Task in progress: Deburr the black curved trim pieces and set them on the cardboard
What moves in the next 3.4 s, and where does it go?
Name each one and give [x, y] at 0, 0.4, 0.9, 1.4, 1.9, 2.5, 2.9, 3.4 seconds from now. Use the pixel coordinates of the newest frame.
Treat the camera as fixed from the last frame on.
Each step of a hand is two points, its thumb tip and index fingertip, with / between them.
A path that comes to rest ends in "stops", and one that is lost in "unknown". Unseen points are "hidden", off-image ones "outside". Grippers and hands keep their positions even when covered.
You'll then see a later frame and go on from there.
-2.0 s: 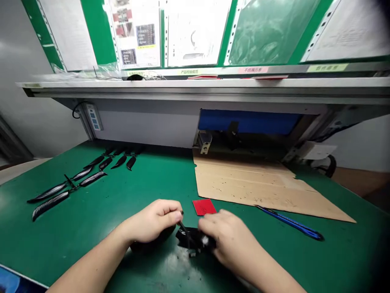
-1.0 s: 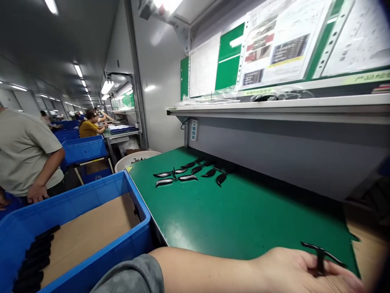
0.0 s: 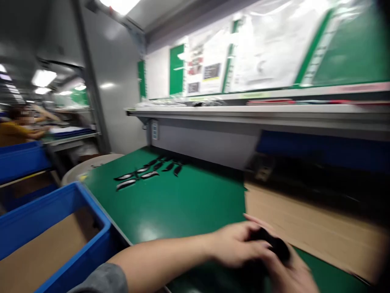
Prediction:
blue utility knife: hidden outside [290, 234] [286, 239] [286, 246] [288, 243] [302, 248] hidden
pair of black curved trim pieces: [269, 247] [228, 232] [224, 234] [229, 250] [227, 253] [228, 241] [229, 237] [235, 244]
left hand: [279, 258]/[283, 249] [237, 216]/[244, 225] [231, 219]/[239, 233] [243, 239]/[246, 261] [240, 243]/[237, 261] [235, 226]/[240, 232] [235, 222]/[238, 237] [238, 229]/[240, 244]
right hand: [259, 242]/[251, 221] [330, 261]/[342, 260] [287, 233]/[279, 225] [245, 253]/[245, 240] [239, 246]/[255, 259] [246, 249]/[248, 240] [243, 244]/[253, 246] [247, 249]/[255, 267]

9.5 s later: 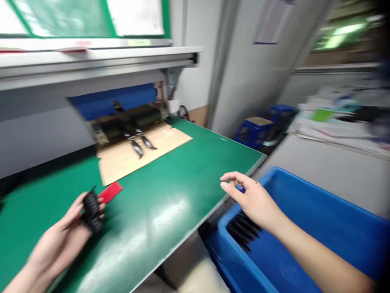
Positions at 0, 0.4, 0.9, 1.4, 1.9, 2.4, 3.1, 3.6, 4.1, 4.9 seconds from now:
blue utility knife: [241, 188] [175, 193] [88, 201] [104, 180] [108, 182] [86, 197] [93, 196] [97, 196] [107, 184] [106, 191]
pair of black curved trim pieces: [93, 211] [63, 211] [58, 214] [56, 213] [55, 214] [56, 214] [53, 216] [50, 213] [43, 212] [37, 218]
left hand: [85, 205]/[87, 193] [57, 210]/[56, 198] [55, 207]/[59, 198] [55, 215]/[55, 201] [55, 217]/[57, 201] [57, 217]/[54, 203] [54, 219]/[52, 207] [41, 210]/[42, 198] [44, 213]/[37, 200] [42, 224]/[26, 212]
right hand: [222, 183]/[221, 182] [66, 217]/[65, 212] [81, 200]/[76, 201] [69, 212]/[90, 196] [70, 213]/[99, 204] [69, 211]/[91, 206] [67, 211]/[94, 211] [62, 234]/[74, 231] [66, 218]/[90, 200] [65, 220]/[96, 214]

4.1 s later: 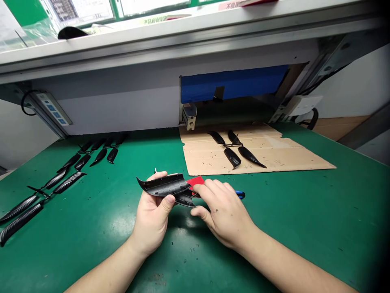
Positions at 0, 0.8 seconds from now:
blue utility knife: [235, 195] [236, 204]
left hand: [171, 191]/[163, 173] [173, 205]/[164, 184]
right hand: [194, 213]/[193, 193] [196, 217]/[205, 217]

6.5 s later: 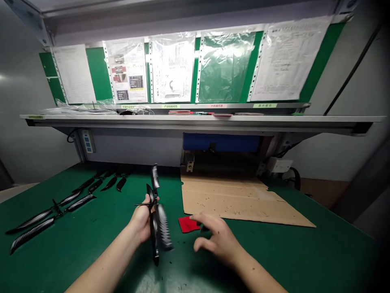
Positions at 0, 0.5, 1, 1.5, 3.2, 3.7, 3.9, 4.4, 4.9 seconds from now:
red square pad: [189, 224] [187, 222] [173, 221] [172, 224] hidden hidden hidden [162, 221] [162, 221]
black sprue with curved trim pieces: [183, 207] [150, 226] [153, 232] [154, 232] [169, 223] [165, 242] [163, 251] [157, 280] [161, 267]
right hand: [193, 247]/[192, 223] [187, 229]/[181, 217] [169, 231]/[165, 216] [169, 232]/[163, 221] unknown

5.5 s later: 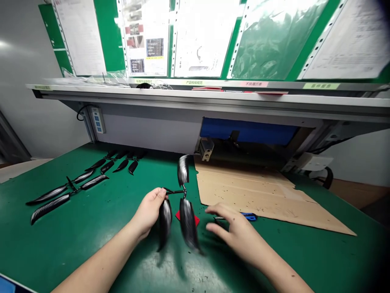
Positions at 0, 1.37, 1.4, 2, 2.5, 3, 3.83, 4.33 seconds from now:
black sprue with curved trim pieces: [178, 195] [182, 248] [182, 248] [172, 214] [182, 251] [179, 196] [155, 198] [4, 135]
black curved trim pieces: hidden [211, 218] [211, 218] [211, 223] [227, 227] [200, 224] hidden hidden
left hand: [166, 188]/[166, 200] [184, 235]/[173, 236] [184, 236]/[174, 237] [167, 198]/[156, 206] [185, 235]/[177, 244] [182, 204]/[177, 212] [150, 178]/[155, 183] [182, 197]/[181, 187]
right hand: [208, 223]/[206, 213] [219, 263]/[196, 250] [218, 265]/[198, 253] [210, 228]/[208, 211] [203, 267]/[199, 267] [199, 226]/[202, 208] unknown

